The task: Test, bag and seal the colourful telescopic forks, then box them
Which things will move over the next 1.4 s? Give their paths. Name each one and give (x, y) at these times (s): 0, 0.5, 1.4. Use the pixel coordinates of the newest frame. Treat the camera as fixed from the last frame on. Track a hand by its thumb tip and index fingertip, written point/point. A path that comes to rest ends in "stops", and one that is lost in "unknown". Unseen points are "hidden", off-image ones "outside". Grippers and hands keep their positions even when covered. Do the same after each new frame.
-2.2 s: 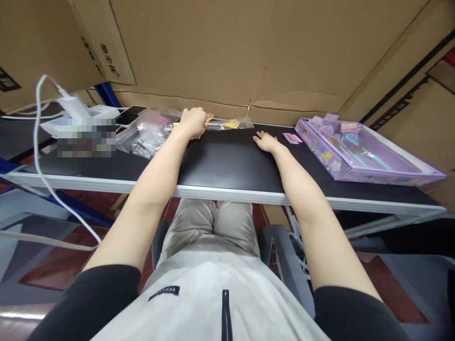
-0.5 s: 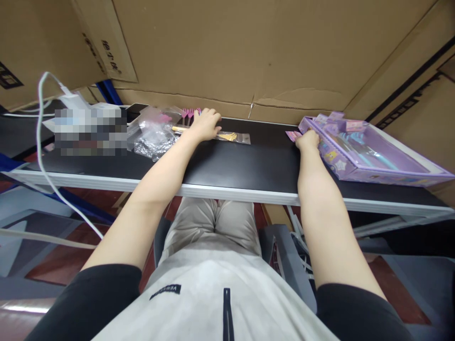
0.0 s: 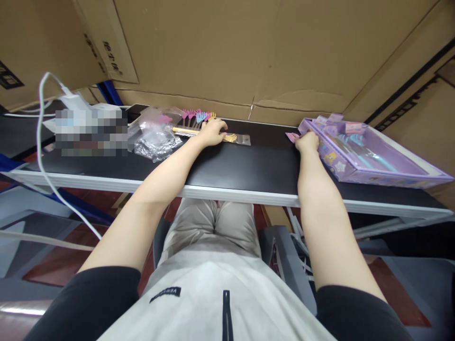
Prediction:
right hand: (292, 133)/(293, 132) (295, 141)/(296, 135) (307, 133)/(303, 128)

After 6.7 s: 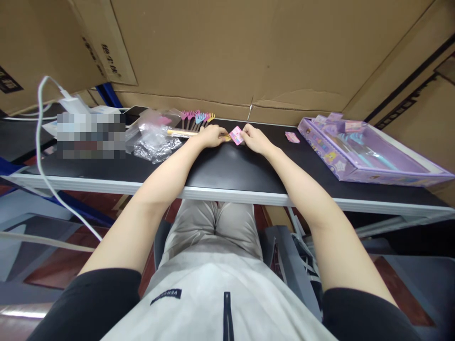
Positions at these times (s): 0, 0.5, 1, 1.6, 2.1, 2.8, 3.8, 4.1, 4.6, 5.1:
small pink label card: (237, 135) (243, 133) (246, 130) (250, 127) (251, 126) (248, 125) (249, 138) stops
left hand: (224, 139)/(227, 135) (224, 138)/(227, 136) (234, 141)/(237, 142) (235, 142)/(239, 141) (236, 142)/(243, 136) (242, 146)/(248, 141) (241, 143)/(241, 145) (240, 142)/(242, 142) (243, 143)/(242, 139) (244, 143)/(243, 138)
right hand: (240, 133)/(239, 136) (244, 130)/(244, 133) (248, 128)/(251, 130) (252, 124)/(257, 128) (252, 123)/(257, 128) (247, 123)/(254, 126) (252, 136)/(251, 133) (253, 136)/(254, 135) stops

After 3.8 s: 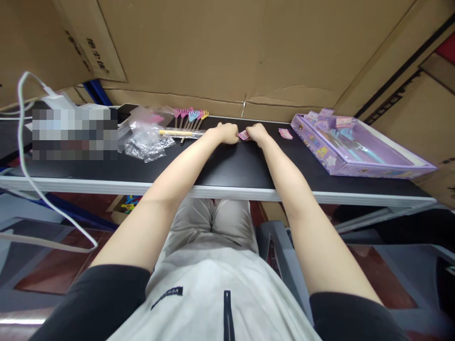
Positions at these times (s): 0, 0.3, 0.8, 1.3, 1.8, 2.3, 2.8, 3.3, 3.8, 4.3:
left hand: (235, 140)/(236, 142) (234, 140)/(237, 139) (237, 140)/(237, 137) (238, 140)/(238, 136) (238, 139)/(239, 130) (239, 140)/(238, 125) (238, 139)/(238, 126) (239, 141)/(239, 127) (232, 141)/(230, 129) (231, 142)/(229, 128)

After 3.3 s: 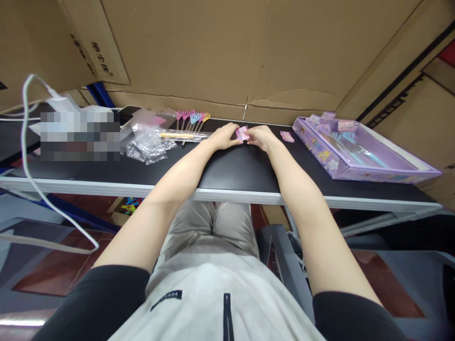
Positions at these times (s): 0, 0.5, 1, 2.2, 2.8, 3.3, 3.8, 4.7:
yellow telescopic fork in clear bag: (199, 136) (197, 136) (198, 136) (198, 137) (198, 137) (208, 136) (217, 139) (224, 146)
small pink label card: (242, 134) (241, 133) (238, 134) (236, 134) (235, 135) (242, 132) (247, 131) (231, 124)
left hand: (240, 143)/(240, 130) (233, 143)/(230, 131) (231, 144)/(230, 130) (233, 143)/(232, 132) (233, 143)/(232, 131) (214, 133)/(216, 127) (217, 142)/(219, 137) (217, 139)/(222, 137)
right hand: (244, 135)/(245, 132) (242, 134)/(245, 131) (242, 134)/(243, 134) (241, 129)/(244, 129) (239, 136)/(235, 128) (244, 133)/(242, 123) (250, 135)/(253, 123) (233, 142)/(227, 136)

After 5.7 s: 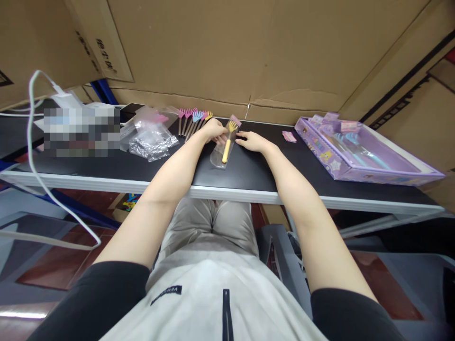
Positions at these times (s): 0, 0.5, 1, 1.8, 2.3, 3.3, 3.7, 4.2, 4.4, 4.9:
yellow telescopic fork in clear bag: (228, 143) (233, 131) (235, 126) (247, 114) (360, 109) (352, 143) (349, 144) stops
small pink label card: (235, 120) (216, 100) (218, 94) (229, 90) (343, 78) (329, 126) stops
left hand: (227, 134)/(228, 133) (225, 124)/(228, 122) (229, 123)/(231, 119) (222, 137)/(226, 136) (225, 136)/(227, 135) (225, 136)/(227, 135) (225, 137)/(227, 135) (225, 137)/(227, 135) (222, 140)/(226, 136) (198, 127)/(190, 116)
right hand: (236, 142)/(230, 136) (229, 129)/(232, 134) (232, 133)/(234, 130) (249, 123)/(248, 117) (354, 125)/(359, 114) (344, 139)/(345, 145) unknown

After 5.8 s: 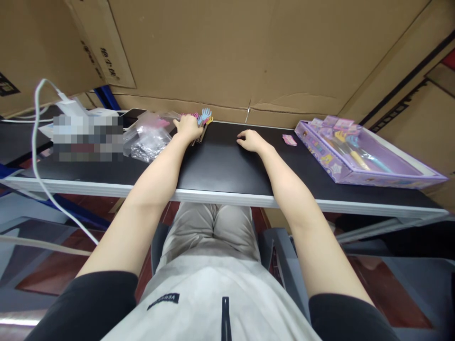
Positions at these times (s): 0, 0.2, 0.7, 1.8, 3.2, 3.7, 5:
blue telescopic fork: (199, 122) (218, 125) (234, 127) (240, 127) (243, 123) (252, 117) (251, 117)
light blue handle grip: hidden hidden hidden hidden (201, 119) (213, 129) (213, 125)
left hand: (202, 129)/(199, 127) (214, 132)/(211, 132) (215, 126)/(214, 128) unknown
right hand: (238, 140)/(233, 137) (230, 131)/(228, 131) (231, 122)/(234, 126) (236, 121)/(238, 124) (239, 116)/(241, 121) (246, 107)/(249, 113) (245, 109)/(251, 115)

